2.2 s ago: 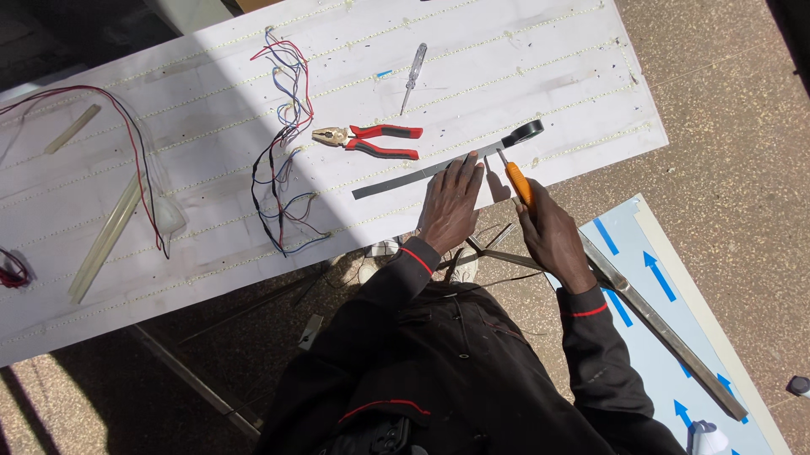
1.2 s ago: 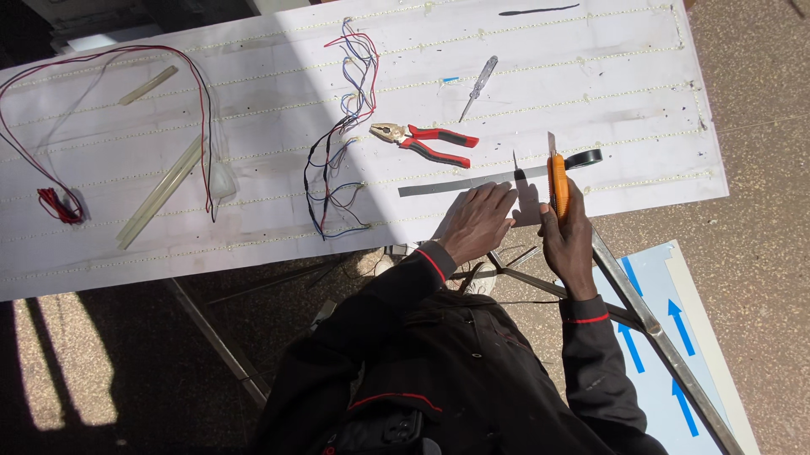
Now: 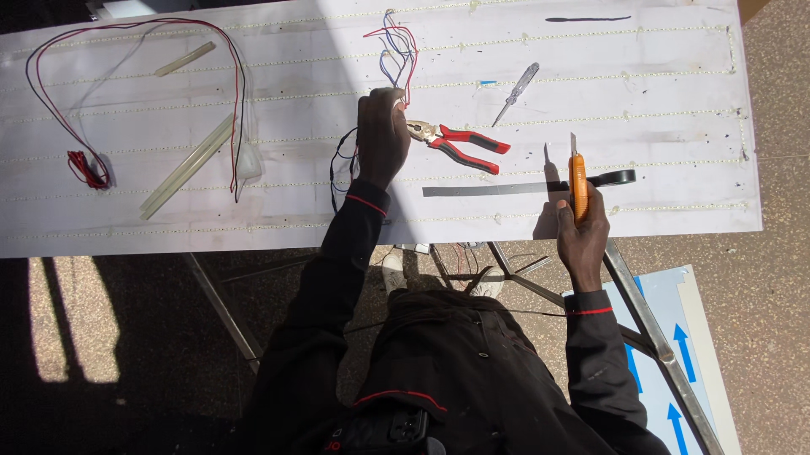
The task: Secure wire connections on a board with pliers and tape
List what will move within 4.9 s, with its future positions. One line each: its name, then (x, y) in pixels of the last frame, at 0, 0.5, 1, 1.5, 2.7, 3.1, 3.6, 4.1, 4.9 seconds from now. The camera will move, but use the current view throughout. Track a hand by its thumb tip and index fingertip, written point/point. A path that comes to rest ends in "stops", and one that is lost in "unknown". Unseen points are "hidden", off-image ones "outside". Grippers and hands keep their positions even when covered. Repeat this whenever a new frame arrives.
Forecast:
orange utility knife: (578, 183) (580, 185) (651, 185) (620, 176) (570, 198) (550, 166) (597, 175) (573, 187) (562, 187)
roll of black electrical tape: (618, 177) (618, 177) (618, 177) (617, 186) (537, 203) (554, 184) (593, 188) (576, 198) (570, 198)
bundle of red, blue and black wires: (390, 101) (393, 67) (379, 117) stops
strip of black tape: hidden hidden hidden hidden hidden (468, 170) (461, 190) (464, 202) (462, 202)
left hand: (397, 104)/(405, 93) (387, 88)/(400, 45) (534, 187)/(539, 183) (553, 217)/(555, 203) (511, 172)/(518, 167) (428, 158)/(430, 152) (415, 178)/(411, 174) (427, 198)/(425, 195) (426, 204)/(419, 197)
right hand: (563, 199)/(579, 182) (565, 203)/(579, 187) (616, 196)/(633, 190) (610, 193)/(614, 172) (546, 216)/(544, 197) (532, 186)/(548, 170) (591, 196)/(594, 177) (583, 209)/(583, 188) (575, 208)/(575, 185)

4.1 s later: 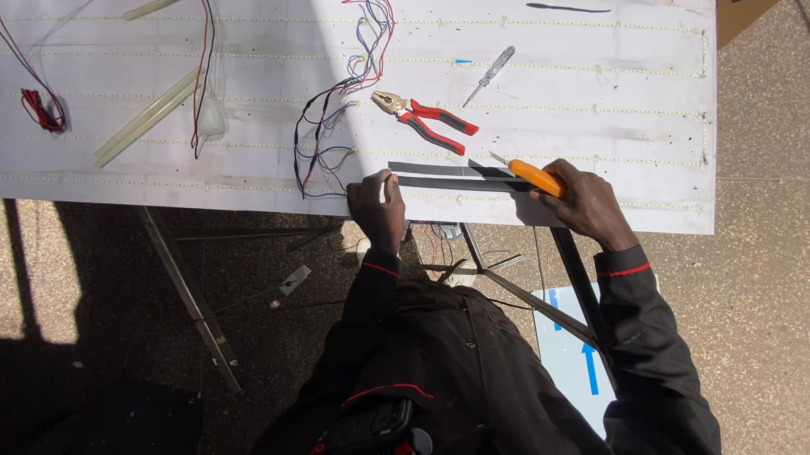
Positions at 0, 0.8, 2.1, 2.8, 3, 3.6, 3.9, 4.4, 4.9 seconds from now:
orange utility knife: (535, 177) (525, 176) (534, 167) (533, 169) (546, 157) (536, 169) (525, 163) (542, 165) (572, 146)
roll of black electrical tape: (537, 188) (531, 188) (529, 180) (526, 181) (526, 181) (535, 184) (532, 184) (546, 181) (555, 180)
left hand: (392, 175)/(390, 171) (391, 181)/(384, 173) (495, 213)/(452, 181) (473, 219)/(426, 184) (470, 217)/(422, 184) (512, 222)/(481, 186) (547, 229)/(513, 193) (525, 225)/(524, 195) (496, 236)/(503, 194)
right hand: (542, 199)/(545, 179) (535, 198)/(537, 175) (528, 186)/(529, 175) (530, 188)/(531, 174) (533, 184)/(535, 167) (537, 189)/(540, 175) (529, 187)/(534, 167) (548, 186)/(551, 164) (557, 157)/(570, 139)

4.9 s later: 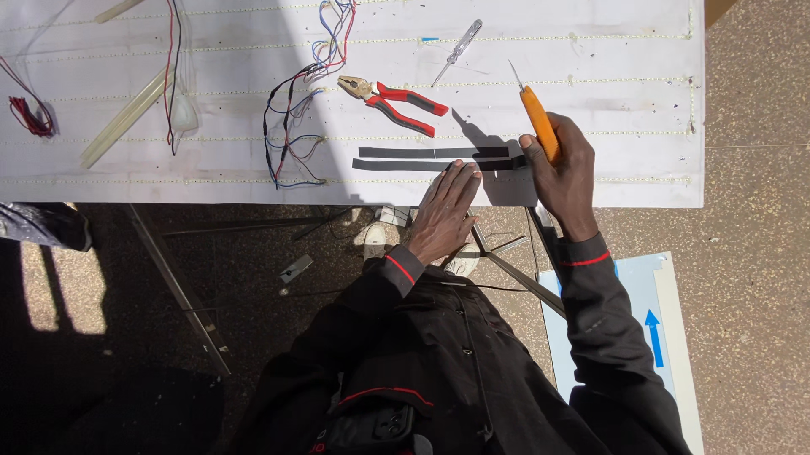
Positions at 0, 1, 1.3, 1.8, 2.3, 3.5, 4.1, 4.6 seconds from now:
orange utility knife: (539, 123) (450, 204) (500, 198) (514, 196) (564, 193) (567, 136) (580, 147) (580, 147)
roll of black electrical tape: (528, 159) (525, 160) (525, 160) (534, 157) (543, 121) (543, 115) (532, 123) (532, 123)
left hand: (476, 219)/(479, 176) (414, 209)/(426, 178) (442, 216)/(446, 182) (528, 166)/(546, 147) (542, 115)/(550, 98) (561, 122)/(549, 122) (337, 157)/(344, 151) (340, 162)/(349, 152)
right hand: (523, 135)/(538, 115) (447, 231)/(449, 196) (492, 225)/(504, 187) (509, 224)/(519, 189) (548, 216)/(578, 184) (556, 162)/(582, 132) (416, 175)/(402, 162) (368, 165)/(365, 165)

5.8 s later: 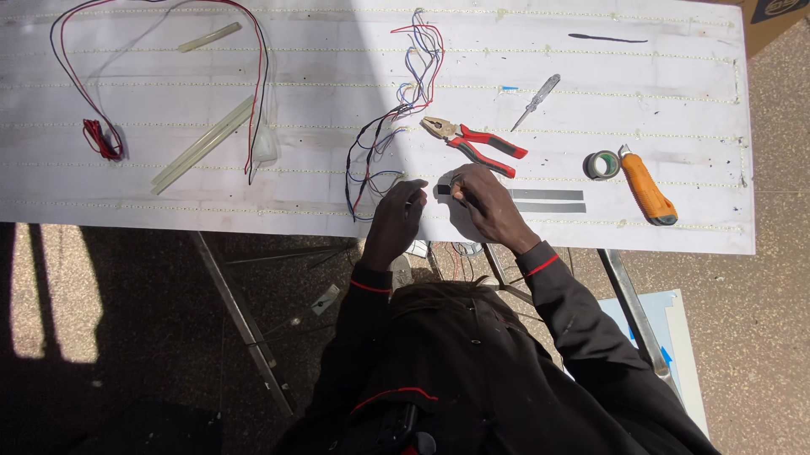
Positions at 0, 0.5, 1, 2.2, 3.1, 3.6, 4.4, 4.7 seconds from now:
bundle of red, blue and black wires: (394, 112) (394, 112) (394, 112) (394, 112) (402, 105) (409, 100) (424, 94) (429, 96)
strip of black tape: (445, 191) (536, 201) (535, 232) (482, 225) (428, 209) (417, 173) (447, 96) (453, 102)
left hand: (421, 198)/(427, 183) (528, 190)/(544, 178) (537, 227)/(543, 229) (487, 215)/(481, 214) (398, 111)/(413, 105) (423, 106)/(418, 93) (426, 108)/(431, 97) (432, 108)/(436, 97)
right hand: (455, 192)/(454, 194) (543, 195)/(546, 172) (529, 230)/(534, 159) (482, 227)/(481, 214) (422, 198)/(420, 201) (410, 168)/(409, 170) (441, 86)/(439, 88) (442, 72)/(442, 79)

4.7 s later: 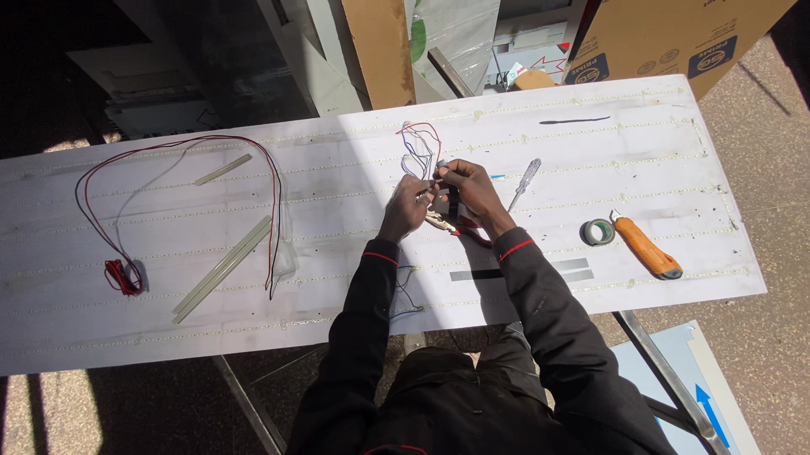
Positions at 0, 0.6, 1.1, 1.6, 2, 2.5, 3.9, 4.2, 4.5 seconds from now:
bundle of red, blue and black wires: (425, 187) (417, 183) (420, 184) (419, 183) (422, 187) (411, 183) stops
strip of black tape: (449, 192) (430, 193) (427, 193) (427, 193) (434, 200) (421, 176) (422, 176) (424, 178) (414, 182)
left hand: (430, 197)/(431, 186) (421, 185)/(424, 179) (422, 184)/(428, 181) (420, 187)/(428, 175) (420, 192)/(428, 188) (419, 188)/(427, 186) (421, 191)/(428, 189) (421, 178)/(427, 179) (410, 181)/(426, 173)
right hand: (436, 170)/(436, 175) (433, 183)/(431, 183) (428, 183)/(426, 182) (429, 186)/(426, 183) (430, 178)/(431, 188) (429, 160)/(423, 150) (436, 181)/(423, 158) (434, 172)/(424, 158) (420, 190)/(408, 169)

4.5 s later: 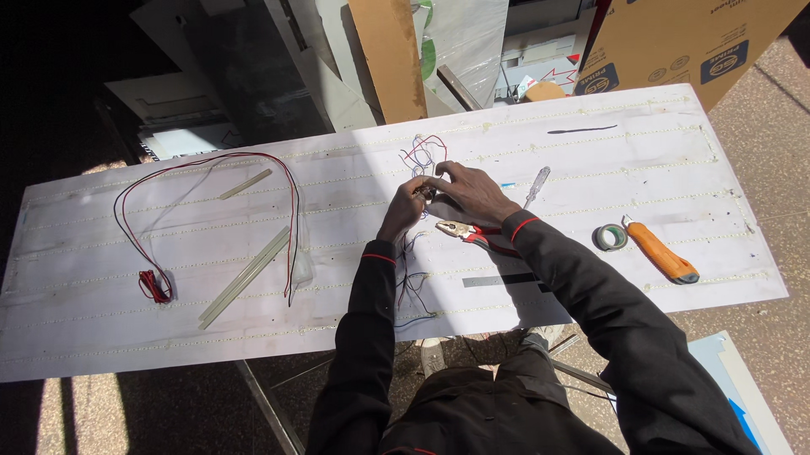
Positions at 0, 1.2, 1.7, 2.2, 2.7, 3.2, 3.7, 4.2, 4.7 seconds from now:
strip of black tape: (429, 192) (439, 185) (450, 191) (449, 194) (435, 175) (435, 177) (433, 175) (434, 177) (443, 186)
left hand: (425, 192)/(440, 185) (431, 190)/(436, 174) (434, 185)/(438, 183) (431, 184)/(437, 179) (441, 191)/(446, 189) (428, 186)/(421, 177) (421, 182)/(429, 171) (421, 181)/(430, 170) (437, 191)/(443, 185)
right hand: (434, 200)/(423, 180) (448, 198)/(452, 201) (460, 204)/(462, 205) (454, 208)/(461, 214) (429, 144)/(434, 160) (448, 184)/(436, 173) (449, 176)/(440, 164) (429, 181)/(437, 186) (442, 160)/(444, 174)

